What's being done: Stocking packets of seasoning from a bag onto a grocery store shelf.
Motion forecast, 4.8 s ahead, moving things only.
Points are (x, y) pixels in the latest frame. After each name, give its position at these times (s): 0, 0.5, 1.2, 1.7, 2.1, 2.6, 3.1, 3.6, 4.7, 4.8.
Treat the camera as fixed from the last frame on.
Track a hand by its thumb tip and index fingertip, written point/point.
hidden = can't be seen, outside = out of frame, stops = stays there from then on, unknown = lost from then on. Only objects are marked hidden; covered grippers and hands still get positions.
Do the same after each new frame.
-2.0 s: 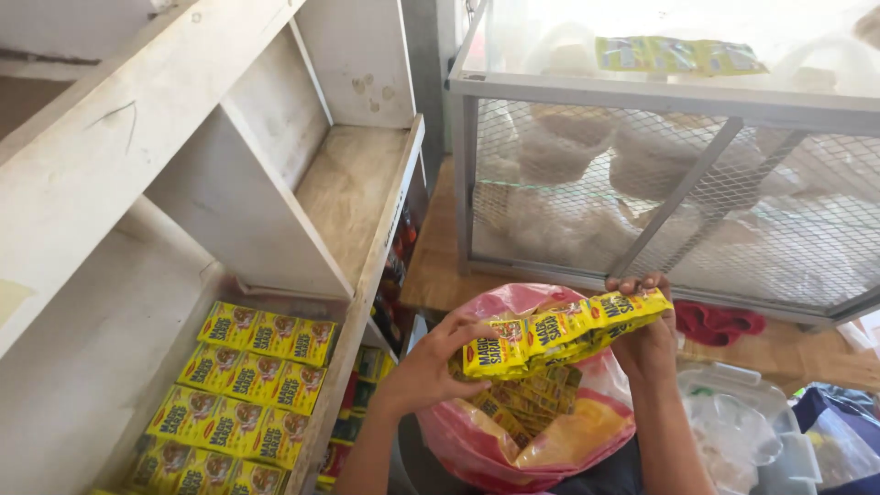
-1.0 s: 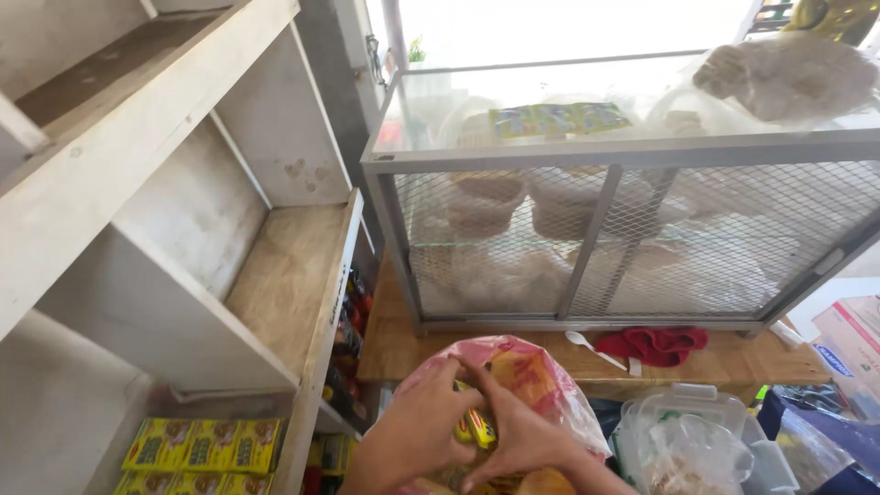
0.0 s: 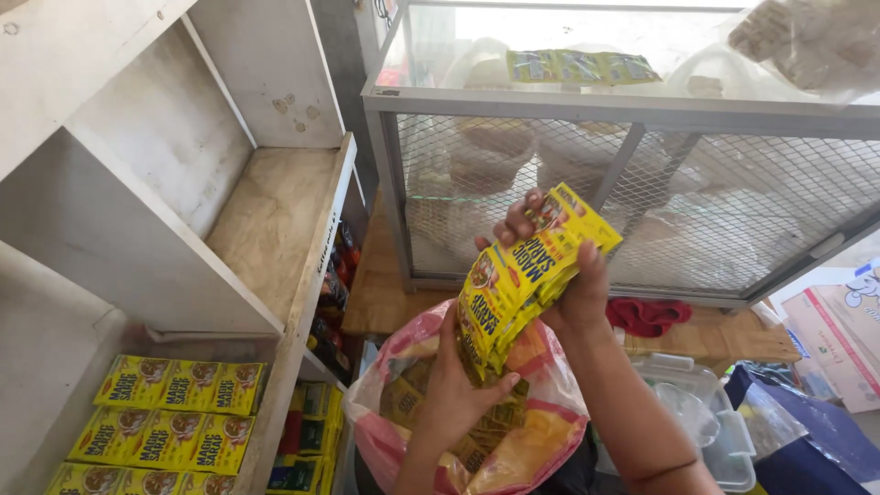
folded bundle of yellow Magic Sarap sachets: (525, 279) (582, 232) (539, 333) (484, 361) (483, 343) (486, 337) (475, 356) (491, 342) (464, 353) (463, 354)
left hand: (514, 378)/(456, 303) (505, 390)/(477, 337) (474, 423)/(454, 342) (477, 402)/(465, 314) (475, 379)/(432, 318) (453, 383)/(449, 316) (428, 338)/(439, 302) (470, 351)/(465, 328) (449, 398)/(410, 314) (449, 395)/(411, 316)
right hand: (584, 252)/(539, 203) (798, 185)/(697, 161) (610, 272)/(566, 234) (476, 360)/(474, 300) (479, 343)/(482, 303) (498, 330)/(490, 294) (482, 350)/(481, 309) (470, 342)/(487, 294) (482, 303)/(478, 269) (474, 307)/(476, 280)

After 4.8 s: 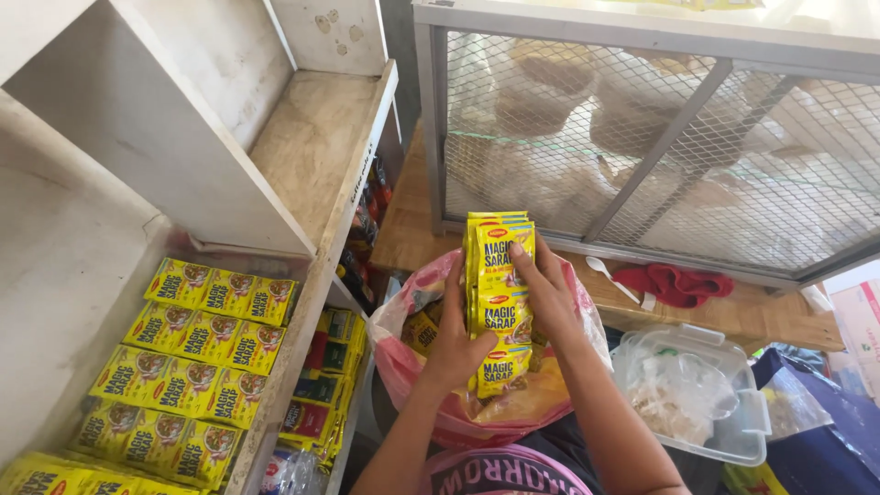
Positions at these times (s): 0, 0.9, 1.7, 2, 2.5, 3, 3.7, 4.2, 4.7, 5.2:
folded bundle of yellow Magic Sarap sachets: (500, 300) (473, 298) (136, 446) (140, 460) (138, 470) (142, 475) (136, 455) (137, 445) stops
left hand: (483, 337)/(450, 257) (458, 288)/(437, 262) (215, 480)/(233, 463) (202, 485)/(225, 469) (214, 479)/(234, 463) (216, 486)/(230, 468) (226, 471)/(233, 456) (285, 445)/(272, 424) outside outside
right hand: (517, 254)/(519, 228) (488, 287)/(509, 241) (110, 405)/(125, 398) (102, 425)/(137, 402) (97, 436)/(106, 419) (161, 344)/(153, 311) (214, 297)/(199, 287) (212, 287)/(182, 258) (395, 266)/(375, 253) (430, 358)/(444, 326)

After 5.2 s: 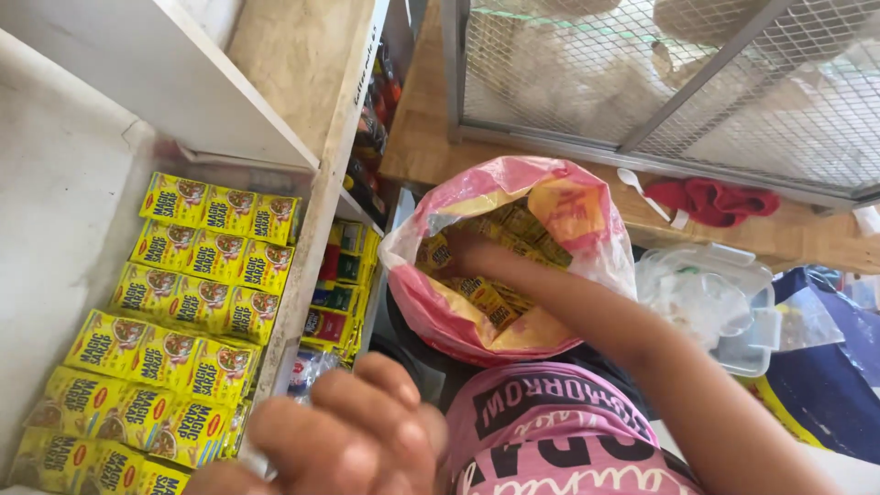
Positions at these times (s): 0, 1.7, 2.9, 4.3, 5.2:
stack of yellow Magic Sarap sachet strips: hidden (503, 248) (525, 229) (578, 255) (665, 209)
left hand: (319, 493)/(261, 474) (477, 246)/(466, 226) (537, 217)/(536, 163) (564, 281)/(578, 171) (553, 298)/(549, 269)
right hand: (436, 278)/(449, 245) (517, 279)/(511, 248) (522, 281)/(519, 259) (581, 237)/(586, 202) (816, 157)/(834, 141)

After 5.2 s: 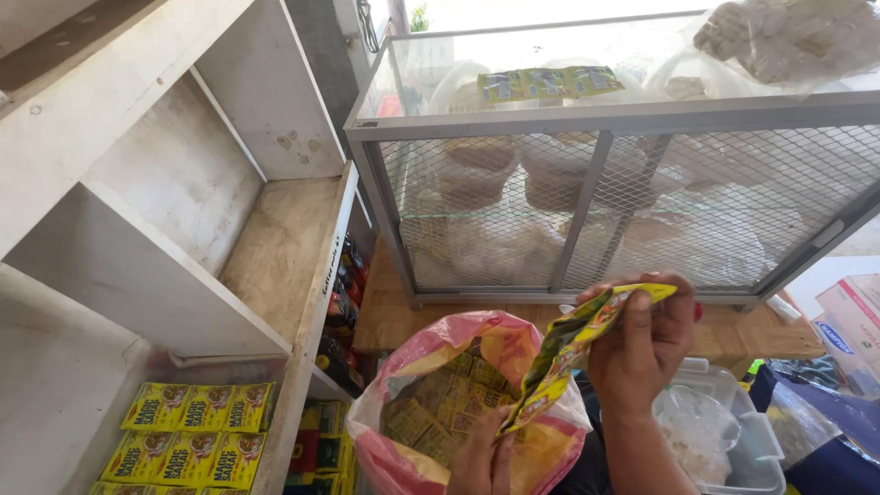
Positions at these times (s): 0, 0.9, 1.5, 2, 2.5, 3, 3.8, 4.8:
stack of yellow Magic Sarap sachet strips: (571, 344) (525, 410) (488, 409) (503, 403) (509, 395) (387, 337) (393, 408) (443, 388)
left hand: (512, 439)/(502, 410) (434, 395)/(437, 370) (460, 416)/(473, 387) (484, 416)/(486, 394) (508, 425)/(479, 388) (379, 350)/(347, 307) (373, 420)/(366, 374) (434, 390)/(426, 358)
right hand: (639, 297)/(650, 283) (647, 446)/(601, 413) (484, 407)/(477, 378) (520, 377)/(494, 369) (530, 362)/(510, 373) (467, 408)/(459, 359) (484, 351)/(473, 348) (495, 311)/(497, 296)

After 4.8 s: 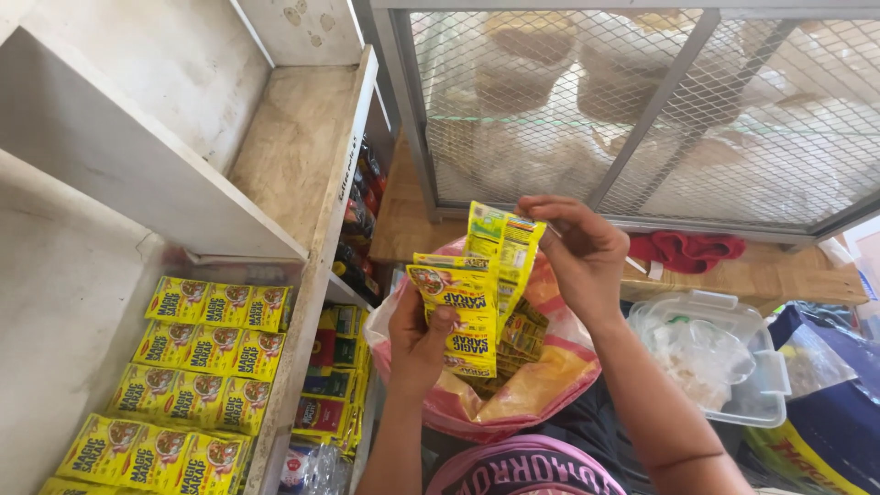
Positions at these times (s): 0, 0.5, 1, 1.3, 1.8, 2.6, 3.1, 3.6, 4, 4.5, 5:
stack of yellow Magic Sarap sachet strips: (459, 309) (472, 283) (473, 270) (484, 264) (474, 283) (397, 375) (391, 306) (198, 331) (182, 374) (154, 378) (156, 369)
left hand: (450, 311)/(442, 277) (460, 295)/(450, 262) (475, 283)/(457, 264) (473, 294)/(441, 250) (479, 276)/(459, 252) (358, 370)/(419, 342) (352, 280)/(351, 257) (133, 288)/(129, 306) (125, 370)/(55, 374) (169, 332)/(144, 320) (132, 313)/(125, 309)
right hand: (526, 230)/(531, 214) (505, 249)/(495, 230) (481, 269)/(485, 210) (501, 259)/(506, 200) (503, 247)/(501, 223) (479, 296)/(500, 244) (463, 372)/(457, 317) (255, 349)/(263, 314) (224, 380)/(232, 348) (206, 386)/(186, 356) (401, 257)/(393, 255)

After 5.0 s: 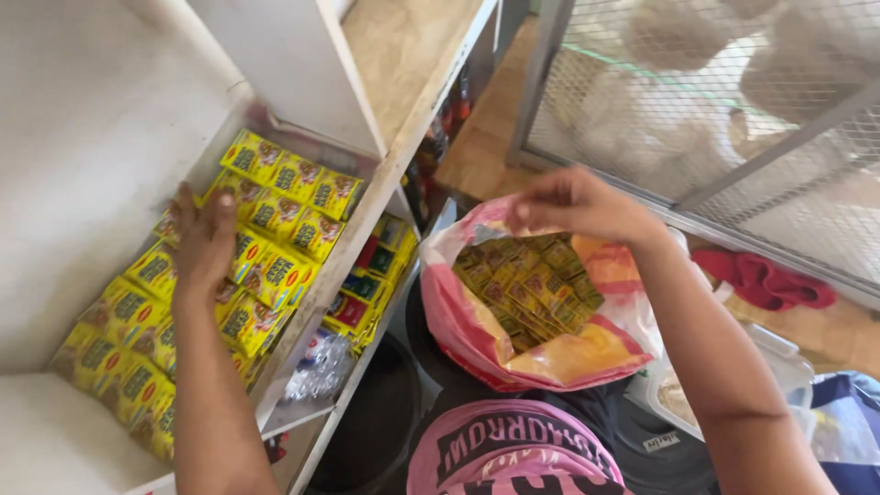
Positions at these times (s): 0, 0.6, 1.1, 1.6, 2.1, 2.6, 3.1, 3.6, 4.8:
stack of yellow Magic Sarap sachet strips: (241, 257) (261, 279) stops
strip of yellow Magic Sarap sachets: hidden hidden (575, 303) (608, 258) (662, 263) (617, 280) (598, 270) (597, 249) (524, 322)
left hand: (229, 196)/(218, 189) (579, 332)/(581, 312) (569, 306)/(567, 274) (583, 292)/(588, 281) (579, 293)/(578, 253) (537, 246)/(547, 216) (576, 271)/(605, 234) (591, 228)/(590, 225) (489, 315)/(497, 295)
right hand: (523, 216)/(511, 211) (552, 299)/(554, 283) (569, 329)/(577, 272) (592, 297)/(643, 227) (705, 322)/(751, 253) (655, 353)/(702, 296) (604, 252)/(611, 223) (682, 222)/(631, 212) (600, 255)/(597, 232)

